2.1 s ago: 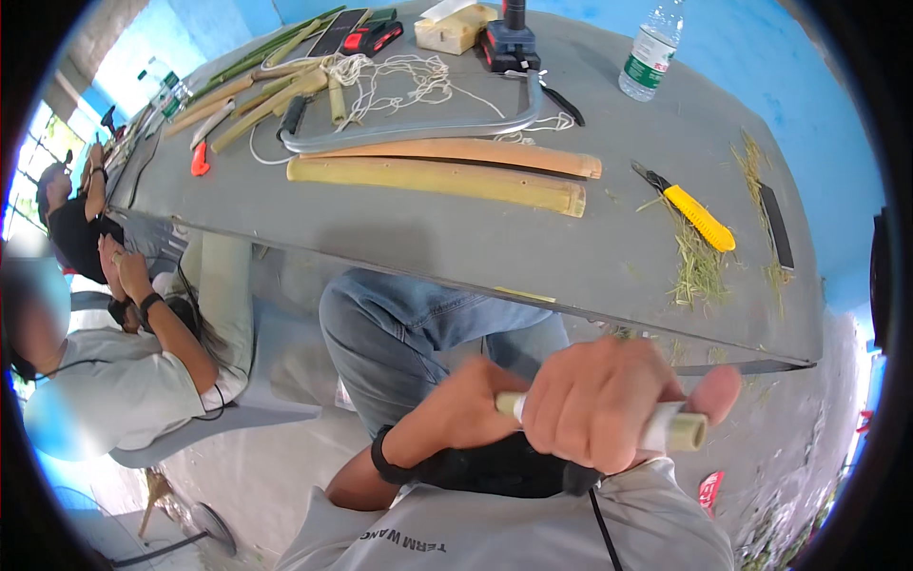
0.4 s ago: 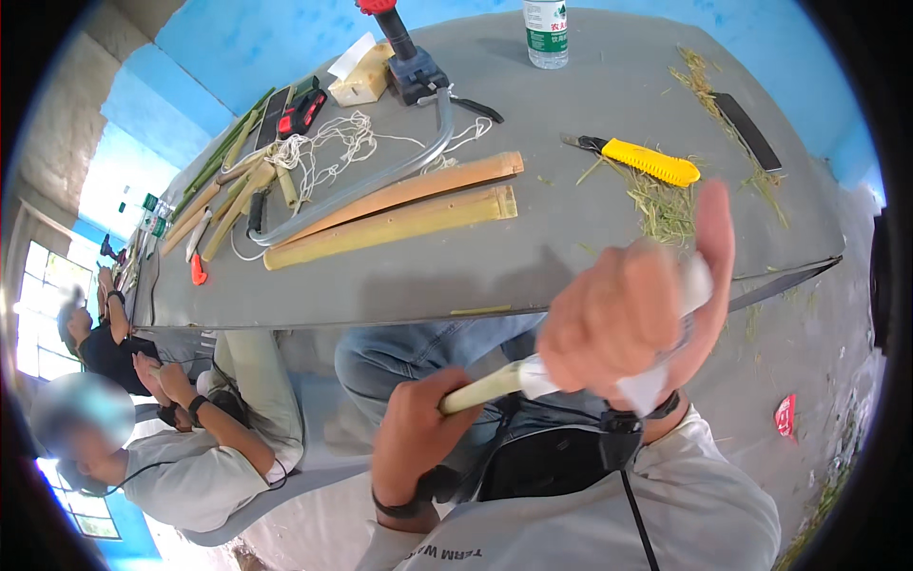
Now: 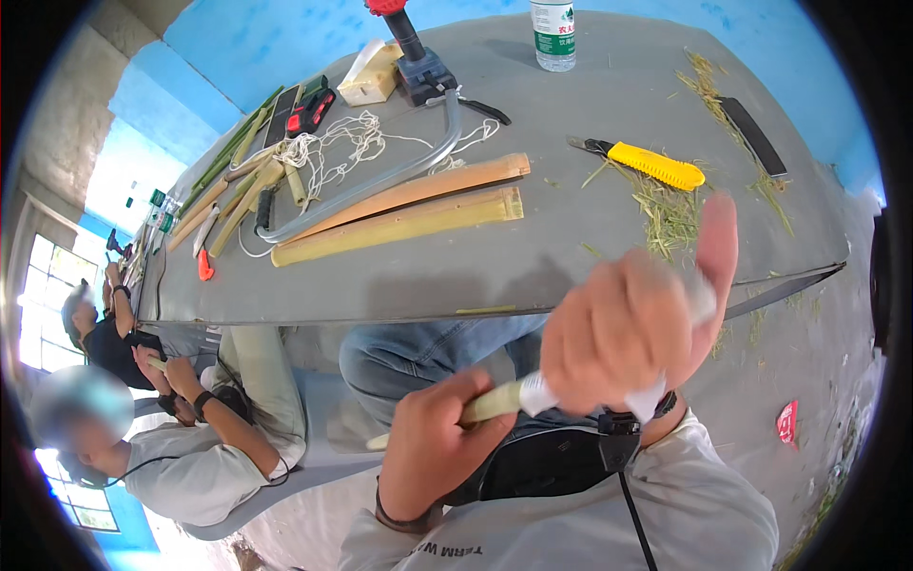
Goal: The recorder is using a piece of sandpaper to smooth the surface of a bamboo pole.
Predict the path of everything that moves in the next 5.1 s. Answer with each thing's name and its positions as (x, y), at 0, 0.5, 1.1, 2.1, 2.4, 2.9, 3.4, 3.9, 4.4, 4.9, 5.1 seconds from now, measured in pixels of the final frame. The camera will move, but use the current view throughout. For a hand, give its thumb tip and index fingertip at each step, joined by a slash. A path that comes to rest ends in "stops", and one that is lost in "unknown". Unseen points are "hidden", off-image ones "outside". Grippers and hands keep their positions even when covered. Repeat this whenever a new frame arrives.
pale green bamboo pole: (511, 398) (504, 400) (530, 380) (520, 416) (521, 463) (529, 371) (511, 390) (533, 383) (543, 367) (528, 368) (535, 437)
sandpaper sheet with white printed backing: (639, 378) (619, 410) (633, 371) (609, 390) (652, 486) (638, 351) (583, 373) (619, 369) (636, 346) (609, 343) (552, 419)
left hand: (513, 408)/(493, 403) (520, 382)/(499, 387) (515, 378)/(500, 384) (529, 420)/(512, 412) (539, 479)/(531, 462) (526, 374)/(492, 382) (544, 387)/(525, 384) (533, 380)/(509, 393) (550, 379)/(522, 371) (523, 374)/(493, 393) (559, 474)/(519, 486)
right hand: (722, 207)/(672, 368) (724, 237)/(656, 389) (736, 206)/(684, 348) (707, 291)/(652, 431) (717, 406)/(635, 479) (721, 209)/(666, 335) (669, 233)/(593, 363) (720, 199)/(653, 364) (734, 180)/(673, 320) (697, 198)/(634, 325) (638, 233)/(617, 409)

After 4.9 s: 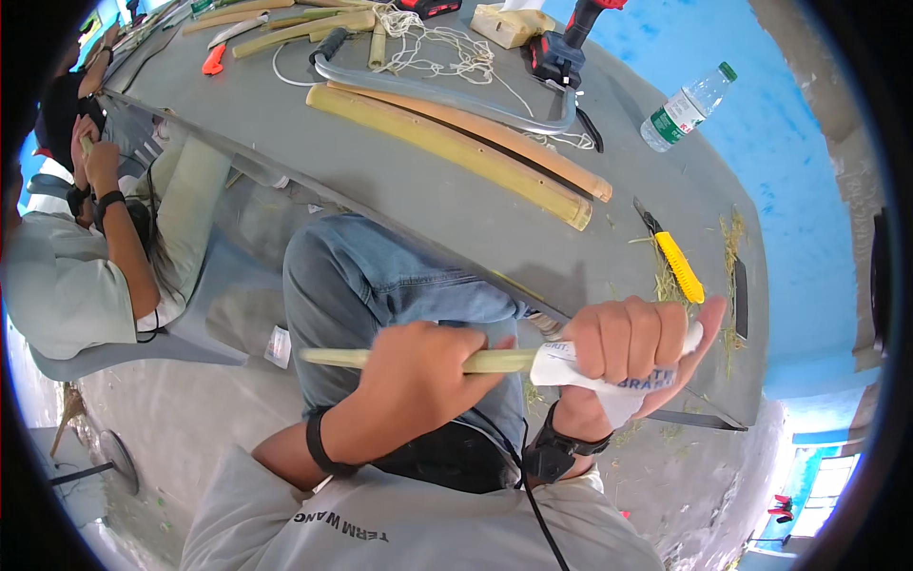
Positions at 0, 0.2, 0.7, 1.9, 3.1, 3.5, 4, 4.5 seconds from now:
pale green bamboo pole: (506, 361) (483, 430) (479, 440) (446, 391) (426, 378) (447, 334) (442, 333) (452, 347)
sandpaper sheet with white printed backing: (616, 377) (581, 421) (594, 443) (643, 408) (624, 398) (609, 368) (613, 368) (656, 394)
left hand: (498, 364)/(459, 367) (498, 474)/(441, 472) (482, 478)/(449, 470) (470, 403)/(447, 404) (445, 389)/(432, 387) (444, 322)/(413, 329) (430, 326)/(408, 316) (456, 372)/(445, 353)
right hand: (728, 315)/(664, 373) (731, 315)/(640, 432) (746, 337)/(640, 438) (702, 310)/(635, 412) (694, 319)/(616, 397) (689, 294)/(632, 356) (678, 296)/(624, 362) (725, 320)/(655, 399)

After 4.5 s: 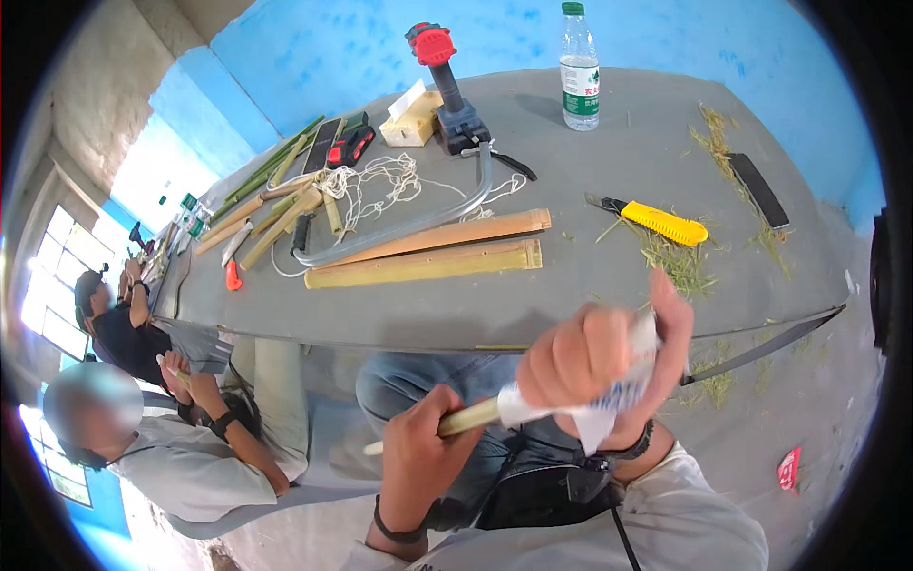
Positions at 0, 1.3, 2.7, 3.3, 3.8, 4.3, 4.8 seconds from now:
pale green bamboo pole: (485, 413) (496, 427) (519, 410) (534, 415) (547, 392) (519, 400) (540, 408)
sandpaper sheet with white printed backing: (602, 394) (596, 400) (635, 366) (641, 376) (631, 363) (704, 289) (668, 298)
left hand: (495, 430)/(483, 419) (513, 427)/(499, 433) (531, 407)/(512, 422) (511, 411)/(490, 427) (508, 420)/(485, 431) (476, 441)/(465, 444) (493, 438)/(484, 441)
right hand: (650, 280)/(614, 395) (639, 301)/(597, 395) (689, 229)/(647, 349) (702, 242)/(655, 356) (675, 236)/(649, 343) (740, 229)/(731, 275) (720, 228)/(689, 262)

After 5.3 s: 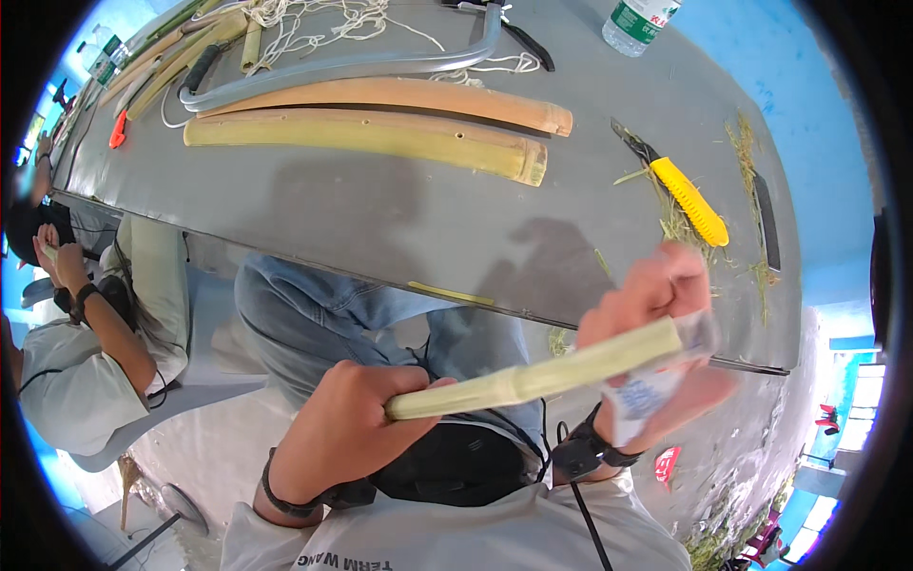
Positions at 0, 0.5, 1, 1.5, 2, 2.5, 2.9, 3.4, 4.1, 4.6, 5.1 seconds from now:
pale green bamboo pole: (514, 384) (521, 384) (493, 366) (480, 365) (486, 356) (485, 358) (500, 368) (528, 413) (515, 382) (498, 371) (477, 372)
sandpaper sheet with white printed backing: (649, 388) (628, 413) (608, 393) (622, 390) (601, 403) (600, 406) (606, 414) (619, 444) (616, 417) (592, 424) (581, 428)
left hand: (428, 413)/(424, 399) (462, 422)/(435, 410) (425, 421)/(408, 395) (417, 392)/(399, 359) (398, 392)/(384, 360) (396, 391)/(380, 362) (398, 398)/(394, 364) (413, 426)/(415, 394) (418, 432)/(404, 394) (404, 401)/(383, 374) (385, 384)/(352, 370)
right hand: (737, 346)/(640, 294) (610, 394)/(586, 355) (609, 352)/(586, 310) (594, 362)/(583, 315) (638, 339)/(608, 283) (629, 343)/(601, 292) (645, 366)/(605, 311) (672, 444)/(633, 370) (680, 372)/(604, 300) (648, 389)/(595, 311) (626, 398)/(589, 310)

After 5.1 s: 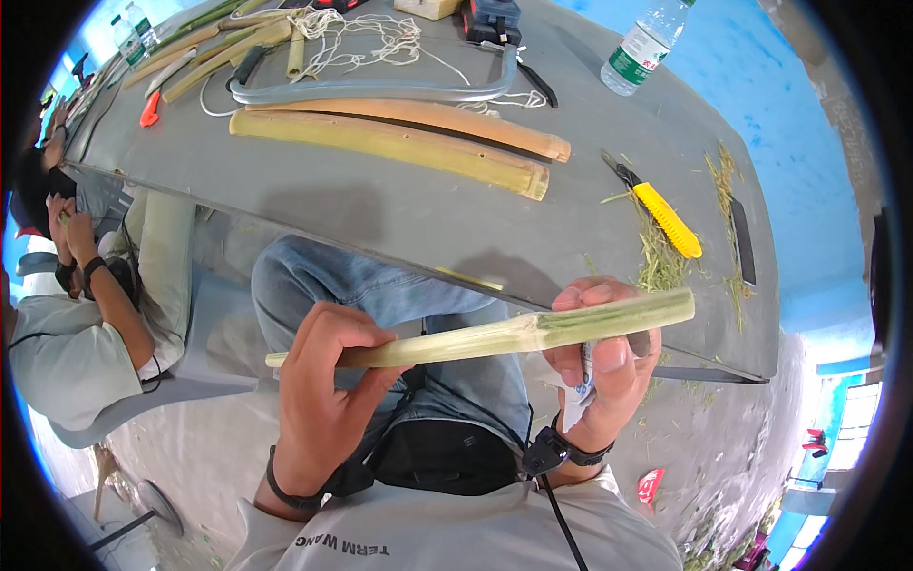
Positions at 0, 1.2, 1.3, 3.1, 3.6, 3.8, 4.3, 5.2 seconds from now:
pale green bamboo pole: (492, 340) (558, 289) (562, 288) (447, 132) (473, 161) (514, 153) (615, 204) (643, 209)
sandpaper sheet with white printed backing: (579, 383) (614, 315) (614, 314) (594, 239) (605, 245) (564, 268) (589, 271) (602, 277)
left hand: (404, 360)/(379, 342) (432, 369)/(425, 355) (438, 371)/(430, 352) (423, 248)/(438, 260) (432, 278)/(475, 292) (446, 293)/(485, 290) (511, 328)/(504, 283) (525, 330)/(543, 250)
right hand: (614, 347)/(581, 292) (692, 296)/(650, 230) (673, 291)/(642, 226) (641, 271)/(635, 261) (636, 272)/(649, 239) (621, 276)/(638, 229) (627, 296)/(661, 233) (636, 291)/(617, 217)

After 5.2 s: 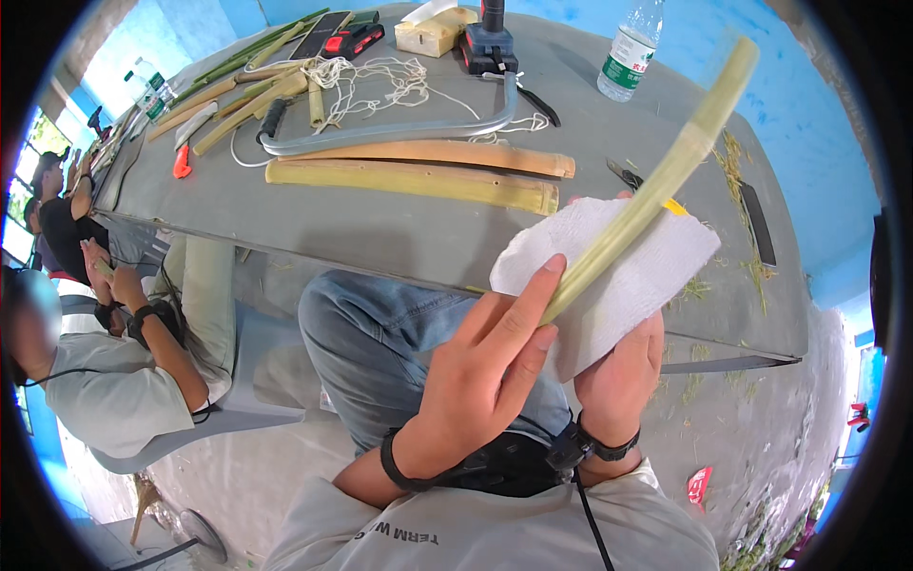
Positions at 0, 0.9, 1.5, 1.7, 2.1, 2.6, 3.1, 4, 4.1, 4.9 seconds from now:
pale green bamboo pole: (638, 211) (636, 297) (641, 264) (656, 188) (642, 236) (656, 244) (632, 221) (643, 233) (640, 220) (598, 239)
sandpaper sheet with white printed backing: (611, 278) (632, 312) (616, 306) (599, 258) (641, 275) (635, 259) (637, 257) (654, 233) (626, 248) (592, 247)
left hand: (547, 333)/(553, 261) (540, 352)/(568, 312) (533, 364)/(520, 342) (515, 352)/(510, 330) (524, 359)/(515, 342) (523, 365)/(511, 346) (513, 350)/(504, 331) (532, 362)/(524, 344) (531, 359)/(522, 340) (529, 352)/(515, 329)
right hand: (640, 286)/(620, 221) (715, 270)/(659, 236) (679, 273)/(606, 260) (598, 282)/(580, 225) (697, 265)/(645, 207) (699, 276)/(639, 227) (703, 290)/(632, 237) (651, 248)/(613, 225) (634, 262)/(595, 235) (589, 261)/(559, 240)

